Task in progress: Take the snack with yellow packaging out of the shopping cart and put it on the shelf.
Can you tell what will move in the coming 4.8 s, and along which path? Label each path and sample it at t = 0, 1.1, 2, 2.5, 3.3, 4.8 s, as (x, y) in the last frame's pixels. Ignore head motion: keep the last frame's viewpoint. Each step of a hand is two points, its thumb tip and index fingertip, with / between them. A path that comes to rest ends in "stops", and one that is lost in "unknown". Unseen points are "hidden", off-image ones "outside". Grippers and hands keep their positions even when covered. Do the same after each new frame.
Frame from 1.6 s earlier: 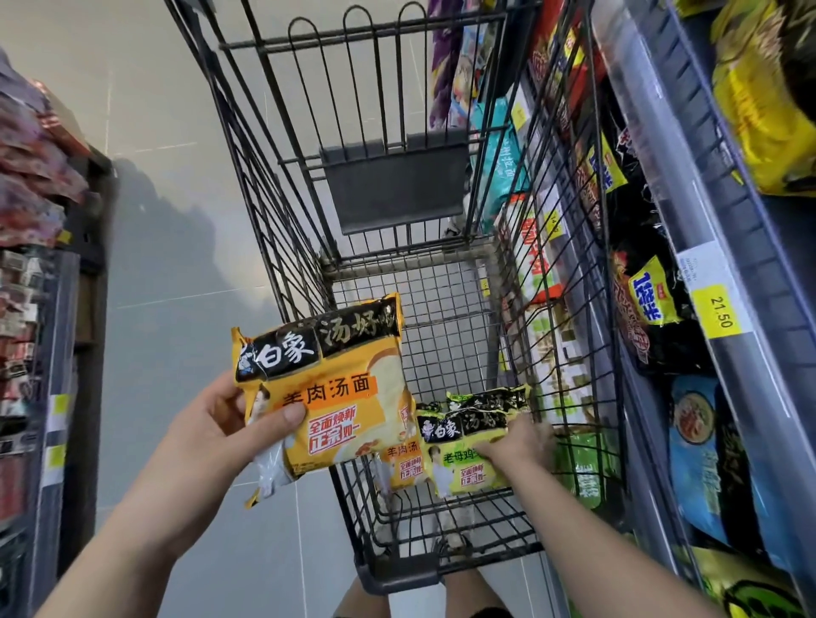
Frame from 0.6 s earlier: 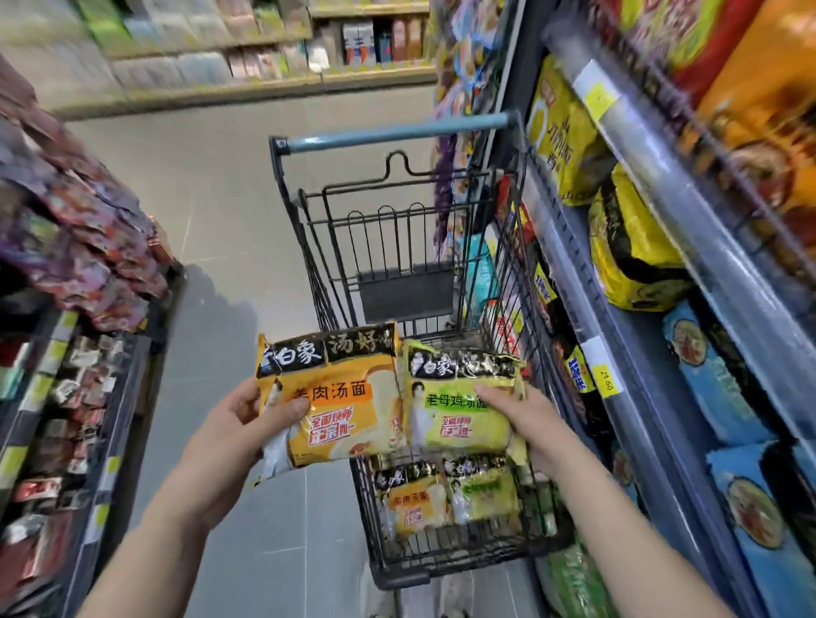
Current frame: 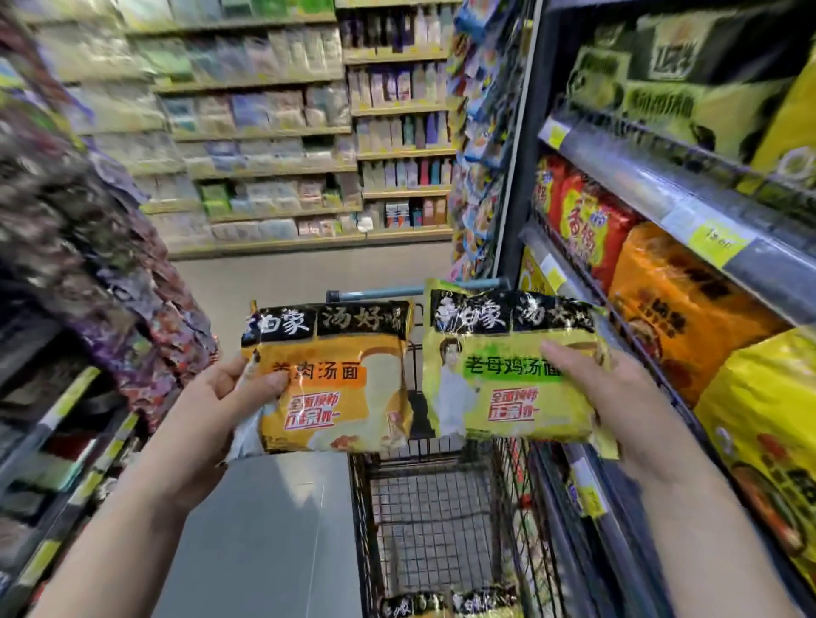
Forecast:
orange-yellow mutton soup noodle packet: (329, 376) outside hidden hidden hidden hidden
left hand: (282, 385)/(301, 366) outside/(431, 553) unknown

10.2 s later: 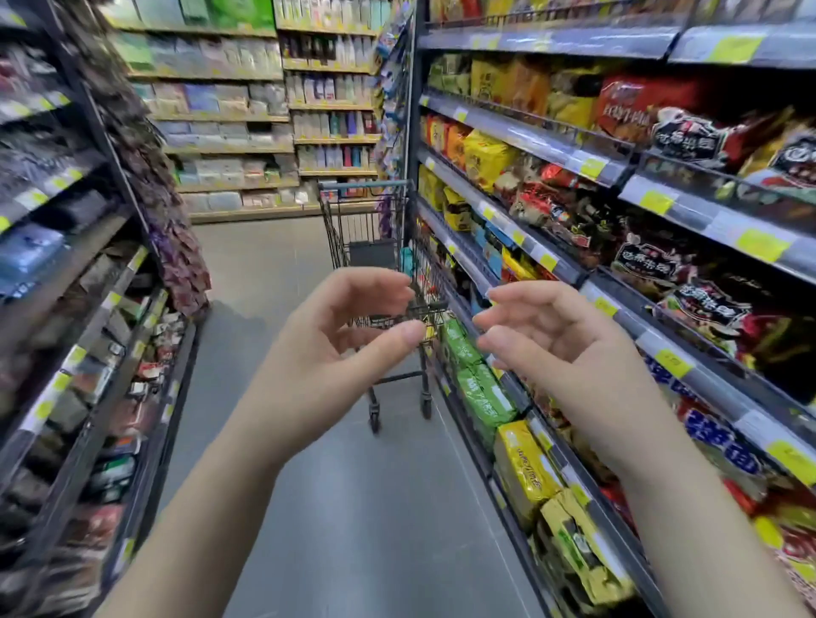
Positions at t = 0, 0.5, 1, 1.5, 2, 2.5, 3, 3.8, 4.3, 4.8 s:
left hand: (421, 325)/(407, 286) (341, 226)/(337, 212) (385, 198)/(379, 194) (382, 188)/(378, 186) (359, 183)/(357, 187) (367, 202)/(361, 212) (378, 271)/(372, 270) (389, 330)/(380, 327) (388, 344)/(373, 351) (386, 333)/(366, 336)
right hand: (495, 338)/(494, 301) (388, 234)/(394, 220) (423, 199)/(421, 191) (416, 182)/(413, 180) (387, 186)/(387, 187) (393, 206)/(391, 206) (399, 233)/(397, 235) (413, 256)/(411, 258) (414, 256)/(414, 259) (416, 261)/(416, 264)

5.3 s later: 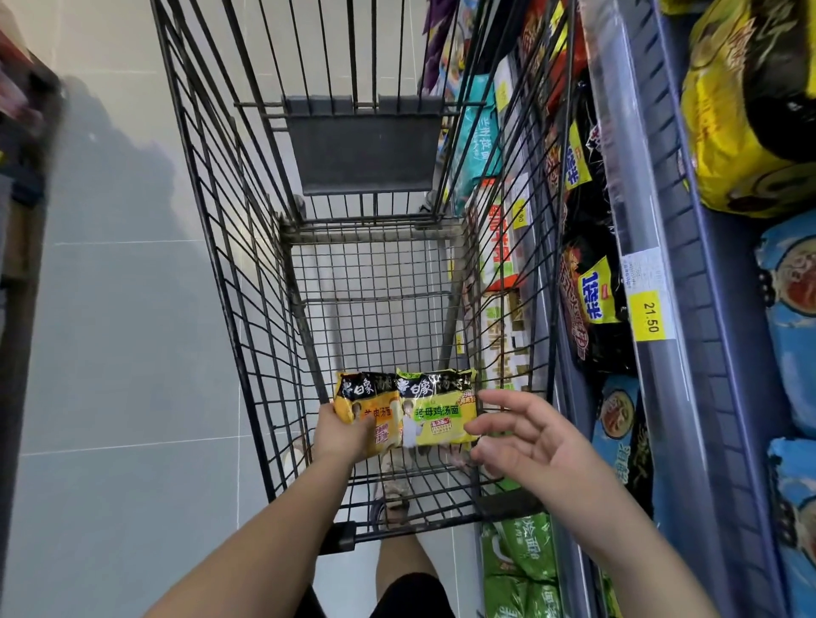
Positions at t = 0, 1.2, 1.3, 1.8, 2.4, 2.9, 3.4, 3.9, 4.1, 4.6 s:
orange-yellow mutton soup noodle packet: (370, 410) (293, 284) (285, 280) (285, 285) (257, 289) (140, 270) hidden hidden hidden hidden
yellow-green chicken soup noodle packet with red corner label: (437, 408) (435, 407) (435, 407) (420, 410) (416, 408) (412, 340) hidden hidden hidden hidden
left hand: (369, 417)/(349, 413) (248, 290)/(259, 265) (240, 288)/(252, 264) (248, 291)/(253, 269) (227, 287)/(234, 272) outside/(96, 239) unknown
right hand: (484, 450)/(483, 400) (428, 400)/(468, 383) (428, 403)/(468, 391) (408, 407)/(456, 399) (401, 415)/(434, 417) (422, 344)/(443, 340) unknown

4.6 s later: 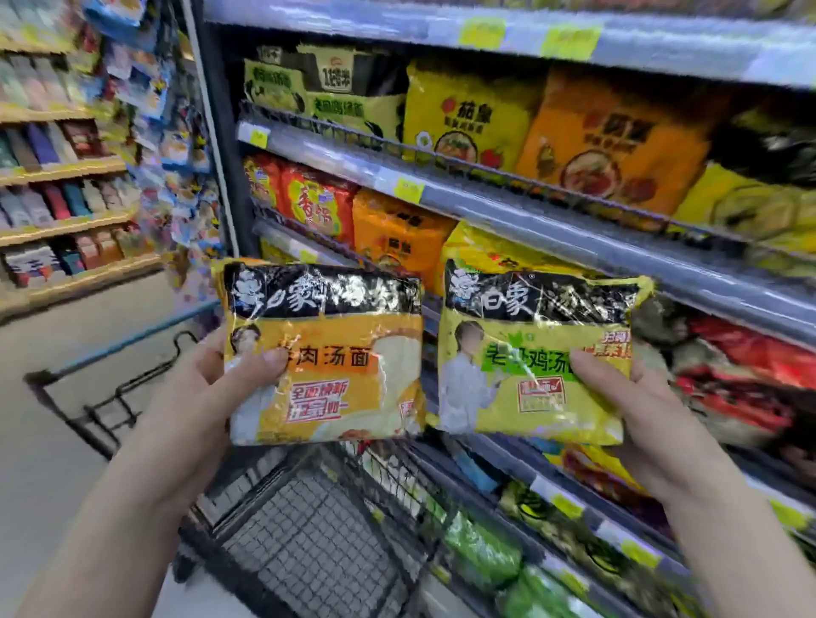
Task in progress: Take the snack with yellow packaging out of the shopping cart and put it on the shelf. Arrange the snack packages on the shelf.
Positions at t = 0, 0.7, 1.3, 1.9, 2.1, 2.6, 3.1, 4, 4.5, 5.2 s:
orange-yellow mutton soup noodle packet: (325, 353) outside hidden hidden hidden hidden hidden hidden hidden hidden
left hand: (296, 342)/(283, 344) outside unknown

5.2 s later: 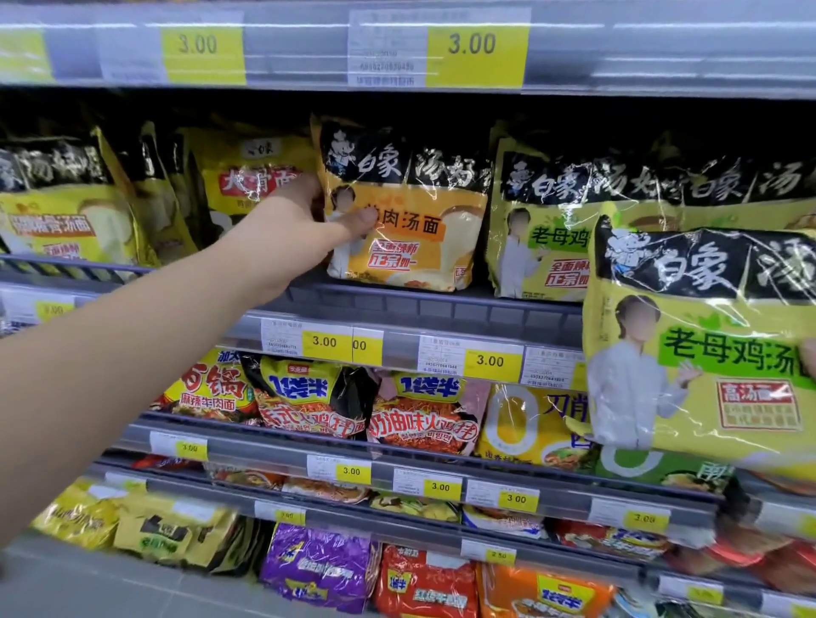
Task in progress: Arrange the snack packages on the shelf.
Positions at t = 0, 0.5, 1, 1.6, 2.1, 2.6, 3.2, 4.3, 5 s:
yellow-green chicken soup noodle packet with red corner label: hidden hidden outside outside (793, 241) (784, 245) (788, 244) (801, 241) (683, 233)

